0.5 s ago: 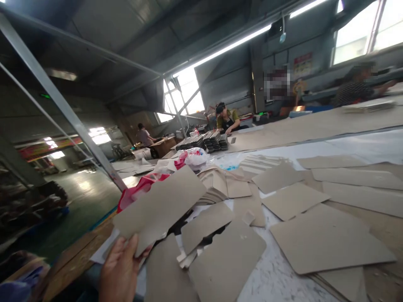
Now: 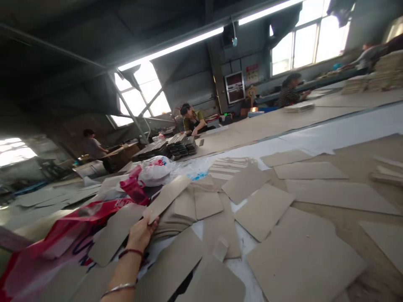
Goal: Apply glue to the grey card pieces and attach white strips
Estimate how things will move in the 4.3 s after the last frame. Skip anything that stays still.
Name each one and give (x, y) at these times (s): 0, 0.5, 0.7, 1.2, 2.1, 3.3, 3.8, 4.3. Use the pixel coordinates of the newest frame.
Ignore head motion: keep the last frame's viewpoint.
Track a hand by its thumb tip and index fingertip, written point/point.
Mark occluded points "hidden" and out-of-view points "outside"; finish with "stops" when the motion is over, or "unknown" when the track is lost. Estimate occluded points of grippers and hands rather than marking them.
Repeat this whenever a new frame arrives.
grey card piece: (305, 258) (305, 258) (306, 263) (309, 269) outside outside outside outside
left hand: (149, 206)/(151, 208) (202, 253)/(196, 238) outside/(277, 272) (262, 298)/(268, 279) outside outside outside outside

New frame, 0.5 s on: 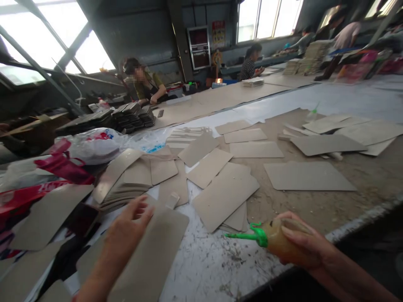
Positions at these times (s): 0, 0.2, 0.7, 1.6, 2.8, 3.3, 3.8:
glue bottle with green nozzle: (286, 241) (307, 255) (348, 271) (379, 282) (284, 292) (275, 287) (281, 287)
grey card piece: (225, 196) (228, 195) (229, 198) (269, 255) (246, 263) (245, 259) (244, 261)
left hand: (151, 208)/(147, 199) (216, 231)/(212, 206) (200, 223)/(207, 212) (228, 300)/(251, 285) outside stops
right hand: (283, 226)/(280, 228) (305, 240)/(300, 240) (349, 260)/(336, 259) (383, 268)/(361, 258) (277, 295)/(277, 276) (269, 292)/(269, 277) (279, 290)/(275, 278)

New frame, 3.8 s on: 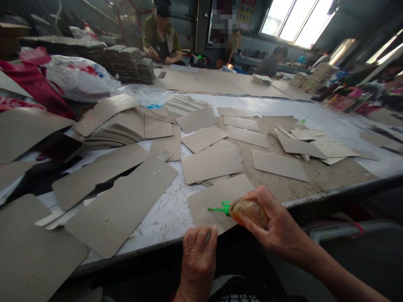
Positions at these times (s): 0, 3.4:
glue bottle with green nozzle: (247, 212) (274, 212)
right hand: (244, 215)/(244, 207) (271, 212)/(273, 202)

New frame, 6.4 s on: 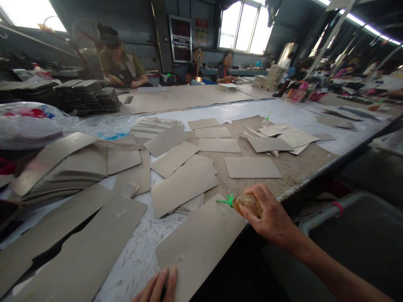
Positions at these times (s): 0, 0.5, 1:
glue bottle with green nozzle: (247, 206) (244, 208) (233, 221)
right hand: (243, 204)/(245, 198) (241, 208)/(241, 200) (230, 222)/(231, 212)

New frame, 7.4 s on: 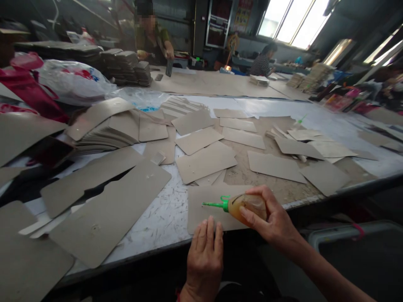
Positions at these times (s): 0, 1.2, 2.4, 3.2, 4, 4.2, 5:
glue bottle with green nozzle: (246, 208) (240, 216) (305, 220) (295, 210) (298, 212) (295, 209) (230, 212)
grey card piece: (219, 207) (218, 207) (223, 208) (222, 207) (222, 207) (223, 209) (218, 216)
left hand: (215, 240)/(220, 225) (215, 237)/(221, 225) (241, 234)/(246, 222) (237, 233)/(246, 222) (236, 233)/(246, 221) (241, 236)/(248, 223) (197, 247)/(203, 230)
right hand: (243, 208)/(247, 198) (235, 216)/(236, 211) (301, 218)/(305, 212) (291, 209)/(295, 202) (298, 212)/(302, 205) (291, 206)/(295, 200) (226, 214)/(228, 203)

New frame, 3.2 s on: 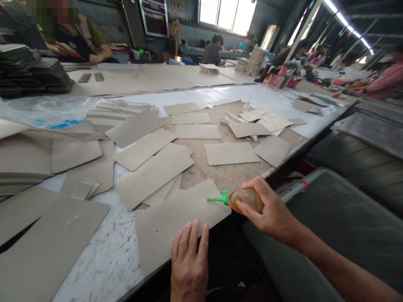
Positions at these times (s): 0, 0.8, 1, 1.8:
glue bottle with green nozzle: (244, 201) (246, 203) (239, 205) (172, 238)
grey card piece: (181, 221) (181, 221) (181, 223) (175, 236)
left hand: (200, 245)/(207, 228) (200, 244)/(207, 227) (205, 245)/(209, 229) (154, 287)/(158, 262)
right hand: (241, 201)/(243, 193) (246, 203)/(249, 195) (235, 204)/(239, 194) (170, 241)/(168, 227)

